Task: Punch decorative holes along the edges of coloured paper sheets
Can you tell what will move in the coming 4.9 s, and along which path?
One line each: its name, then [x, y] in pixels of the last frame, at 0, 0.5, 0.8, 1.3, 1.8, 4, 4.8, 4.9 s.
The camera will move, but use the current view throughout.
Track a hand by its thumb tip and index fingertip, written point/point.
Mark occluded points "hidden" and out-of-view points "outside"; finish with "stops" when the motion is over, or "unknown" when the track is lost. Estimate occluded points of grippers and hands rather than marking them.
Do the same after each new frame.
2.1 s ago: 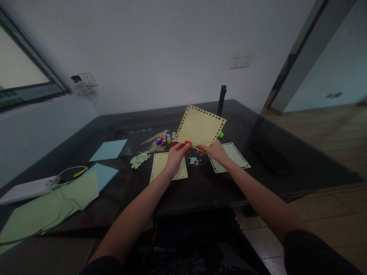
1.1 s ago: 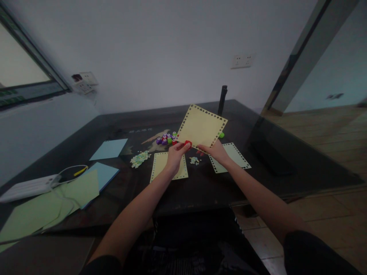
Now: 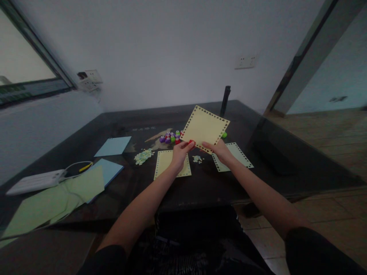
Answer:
yellow paper sheet with punched edges: [205, 128] [207, 130] [212, 126] [215, 124] [215, 124] [258, 124] [231, 142] [232, 142]
small red craft punch: [192, 143] [194, 144] [196, 146] [195, 155] [194, 155] hidden hidden hidden
left hand: [195, 143]/[195, 143] [197, 144]/[197, 144] [199, 145]/[199, 144] [196, 161]/[202, 153] [191, 161]/[204, 152] unknown
right hand: [202, 143]/[202, 136] [207, 140]/[207, 134] [209, 137]/[210, 131] [211, 135]/[213, 131] [211, 135]/[212, 130] [250, 135]/[251, 132] [241, 142]/[239, 142] [242, 142]/[241, 141]

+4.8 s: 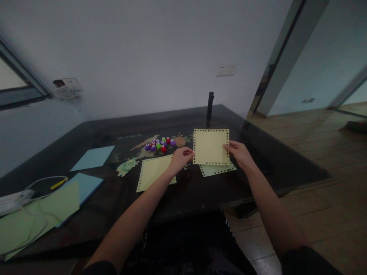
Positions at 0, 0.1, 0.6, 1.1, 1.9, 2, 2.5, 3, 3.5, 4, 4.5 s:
yellow paper sheet with punched edges: [211, 147] [212, 147] [215, 159] [214, 160] [215, 160] [215, 160] [215, 160] [214, 160] [210, 161] stops
left hand: [195, 155]/[193, 155] [196, 156]/[194, 154] [202, 167]/[202, 166] [202, 168]/[204, 167] [203, 169]/[204, 165] [203, 169]/[205, 165] [202, 169]/[205, 166] [203, 169]/[205, 166] [160, 158]/[163, 155] [154, 168]/[152, 157] [154, 168]/[152, 159]
right hand: [222, 146]/[221, 145] [223, 146]/[223, 144] [224, 152]/[223, 149] [224, 154]/[224, 153] [224, 155]/[224, 153] [224, 154]/[224, 153] [225, 155]/[225, 152] [224, 155]/[224, 153] [199, 151]/[196, 149] [168, 161]/[167, 154] [168, 162]/[167, 157]

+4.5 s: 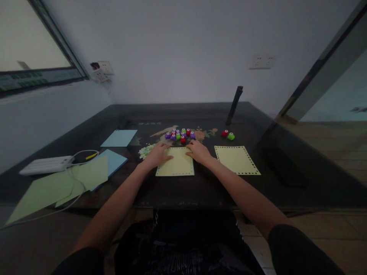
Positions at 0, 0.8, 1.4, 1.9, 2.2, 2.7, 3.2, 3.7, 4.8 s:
yellow paper sheet with punched edges: [176, 162] [176, 157] [183, 145] [179, 141] [174, 135] [170, 134] [179, 126] [185, 128] [187, 129]
small purple craft punch: [193, 136] [193, 136] hidden hidden hidden hidden [200, 136] [205, 147] [204, 146]
left hand: [172, 157]/[171, 149] [169, 144]/[168, 139] [175, 152]/[176, 154] [174, 150]/[175, 149] [171, 146]/[172, 149] [173, 148]/[172, 146] [183, 141]/[181, 141] [190, 143]/[189, 144] [193, 146]/[192, 148]
right hand: [187, 153]/[186, 149] [190, 142]/[191, 142] [198, 133]/[198, 132] [191, 143]/[193, 143] [196, 132]/[195, 135] [190, 134]/[193, 135] [196, 139]/[196, 137] [205, 147]/[204, 143] [205, 147]/[204, 144]

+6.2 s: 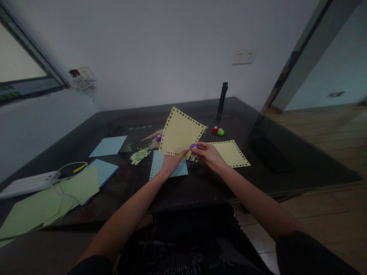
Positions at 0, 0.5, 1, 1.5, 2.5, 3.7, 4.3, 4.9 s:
left hand: [186, 150]/[185, 141] [187, 150]/[186, 141] [187, 150]/[186, 141] [187, 150]/[185, 141] [188, 151]/[186, 141] [188, 152]/[186, 142] [189, 153]/[190, 144] [188, 151]/[190, 149]

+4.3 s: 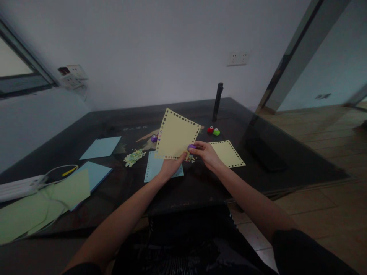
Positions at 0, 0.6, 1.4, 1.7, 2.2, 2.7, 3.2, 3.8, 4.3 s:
small purple craft punch: [192, 147] [190, 147] [194, 145] [197, 145] [194, 150] [192, 154] [190, 150] [206, 129] [207, 131]
left hand: [185, 153]/[186, 145] [184, 152]/[186, 150] [179, 150]/[179, 154] [179, 151]/[180, 151] [178, 151]/[179, 151] [177, 149]/[178, 150] [177, 148]/[178, 149] [179, 150]/[180, 151] [180, 151]/[180, 153]
right hand: [188, 151]/[191, 146] [188, 150]/[190, 144] [196, 138]/[191, 146] [199, 136]/[192, 146] [193, 142]/[191, 153] [190, 148]/[188, 156] [190, 154]/[187, 147] [204, 131]/[206, 131] [205, 134]/[206, 132]

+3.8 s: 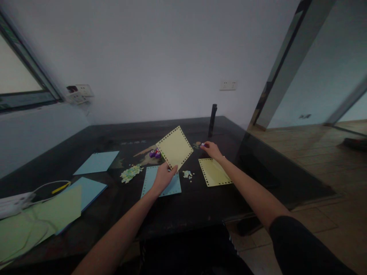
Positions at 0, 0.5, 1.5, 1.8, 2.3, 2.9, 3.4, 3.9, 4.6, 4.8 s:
yellow paper sheet with punched edges: [175, 148] [176, 149] [186, 153] [190, 154] [210, 147] [219, 165] [220, 168] stops
left hand: [177, 166]/[178, 167] [178, 167]/[178, 169] [182, 168]/[182, 168] [179, 163]/[177, 167] [196, 153]/[191, 144] [205, 171]/[204, 164] [206, 172]/[204, 170] [205, 174]/[206, 174] stops
right hand: [201, 147]/[203, 147] [202, 150]/[202, 148] [198, 148]/[200, 149] [203, 152]/[205, 152] [223, 147]/[225, 147] [229, 161]/[230, 162] [229, 164]/[231, 164] [229, 165]/[230, 165] [229, 167]/[230, 164] [230, 166]/[230, 162]

